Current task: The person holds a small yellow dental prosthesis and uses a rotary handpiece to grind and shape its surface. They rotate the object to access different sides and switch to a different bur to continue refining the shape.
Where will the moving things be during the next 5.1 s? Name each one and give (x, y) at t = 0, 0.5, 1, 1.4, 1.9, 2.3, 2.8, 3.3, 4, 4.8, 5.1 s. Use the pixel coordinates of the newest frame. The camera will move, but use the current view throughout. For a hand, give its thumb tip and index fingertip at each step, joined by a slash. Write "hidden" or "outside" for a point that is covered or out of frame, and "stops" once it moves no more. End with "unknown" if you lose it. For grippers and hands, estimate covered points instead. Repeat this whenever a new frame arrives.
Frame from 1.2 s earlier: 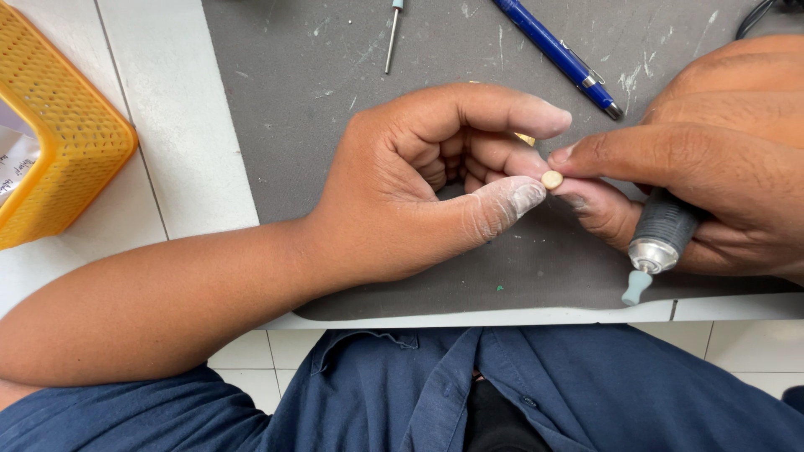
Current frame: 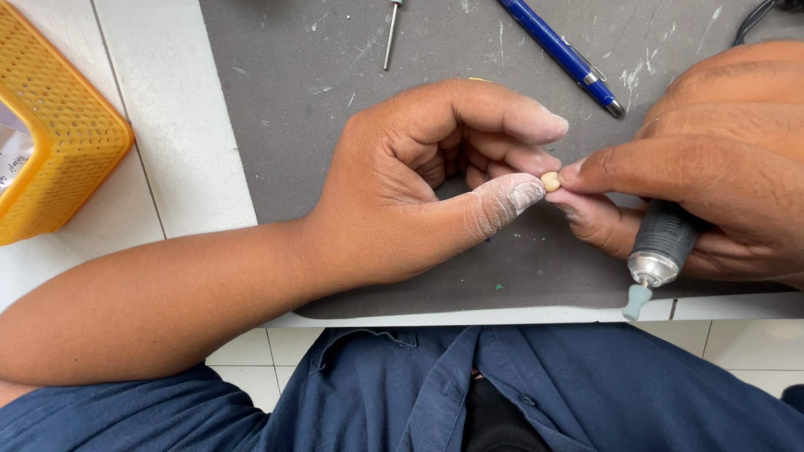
small pale yellow dental crown: (550, 182) (554, 185) (552, 182) (554, 197) (550, 197) (554, 236) (546, 261) stops
dark gray rotary handpiece with teal bur: (665, 235) (651, 234) (671, 238) (664, 170) (640, 161) (637, 189) (620, 210) (614, 215) (613, 215) (614, 213) (623, 222)
left hand: (524, 191)/(533, 144) (529, 193)/(547, 118) (534, 197)/(543, 121) (531, 208)/(541, 127) (524, 207)/(530, 131) (541, 229)/(563, 95) (534, 252)/(590, 106) (533, 252)/(592, 113) (531, 252)/(589, 116) stops
right hand: (588, 236)/(577, 194) (567, 235)/(569, 183) (565, 233)/(568, 177) (585, 237)/(657, 166) (569, 229)/(660, 141) (569, 256)/(668, 166) (561, 272)/(646, 175) (561, 274)/(637, 174) (561, 271)/(647, 179) (559, 271)/(639, 174) (563, 270)/(656, 186)

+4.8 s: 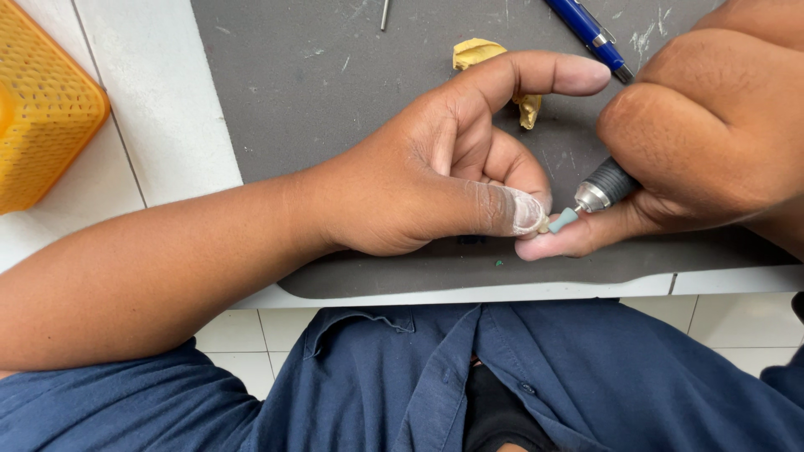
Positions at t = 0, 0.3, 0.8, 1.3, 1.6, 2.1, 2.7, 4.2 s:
small pale yellow dental crown: (543, 225) (542, 231) (542, 232) (540, 232) (538, 229) (537, 231) (549, 199) (586, 165)
dark gray rotary handpiece with teal bur: (614, 180) (623, 189) (615, 186) (611, 189) (609, 183) (608, 188) (684, 198) (712, 193)
left hand: (529, 214)/(588, 82) (531, 216)/(588, 80) (534, 215)/(590, 80) (530, 214)/(590, 75) (528, 214)/(587, 78) (525, 215)/(590, 75) (523, 204)/(541, 64) (509, 168)/(535, 48)
right hand: (557, 243)/(640, 137) (561, 242)/(658, 149) (563, 246)/(654, 158) (559, 248)/(660, 157) (557, 246)/(660, 151) (554, 248)/(654, 152) (591, 238)/(633, 156) (569, 200)/(580, 146)

